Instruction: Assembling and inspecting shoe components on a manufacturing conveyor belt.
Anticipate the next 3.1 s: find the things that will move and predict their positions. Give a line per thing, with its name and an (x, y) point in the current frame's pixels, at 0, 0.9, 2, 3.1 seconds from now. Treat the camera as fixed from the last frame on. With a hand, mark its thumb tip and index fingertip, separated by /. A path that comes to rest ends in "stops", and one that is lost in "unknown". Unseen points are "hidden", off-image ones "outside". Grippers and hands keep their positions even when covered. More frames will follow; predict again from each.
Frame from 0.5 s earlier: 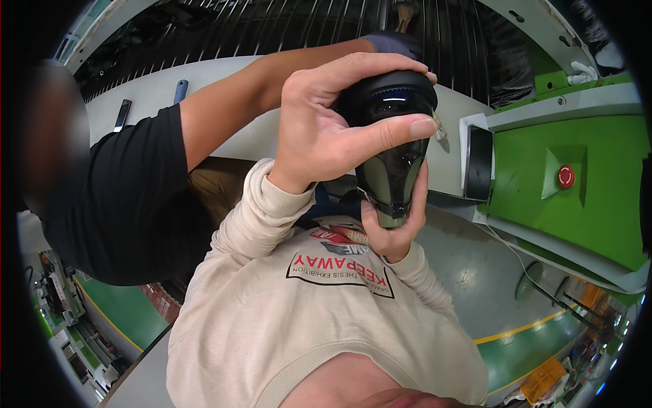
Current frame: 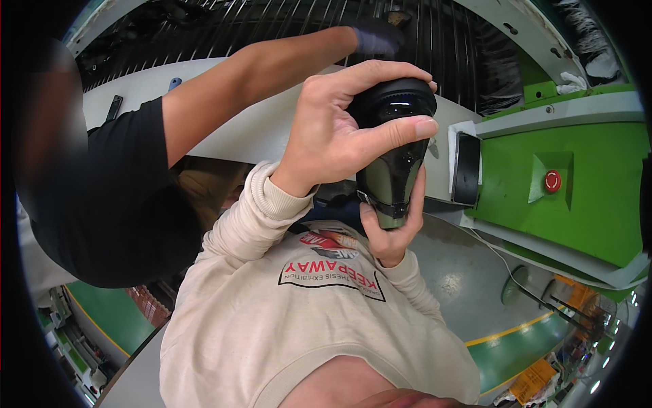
black patent shoe on green last: (392, 151) (404, 116) (305, 173) (311, 199)
left hand: (422, 128)/(423, 82) (378, 107)/(376, 73) (248, 126)/(276, 117) (253, 137)/(298, 145)
right hand: (370, 207)/(414, 158) (406, 175)/(407, 134) (335, 210)/(362, 155) (332, 162)/(328, 159)

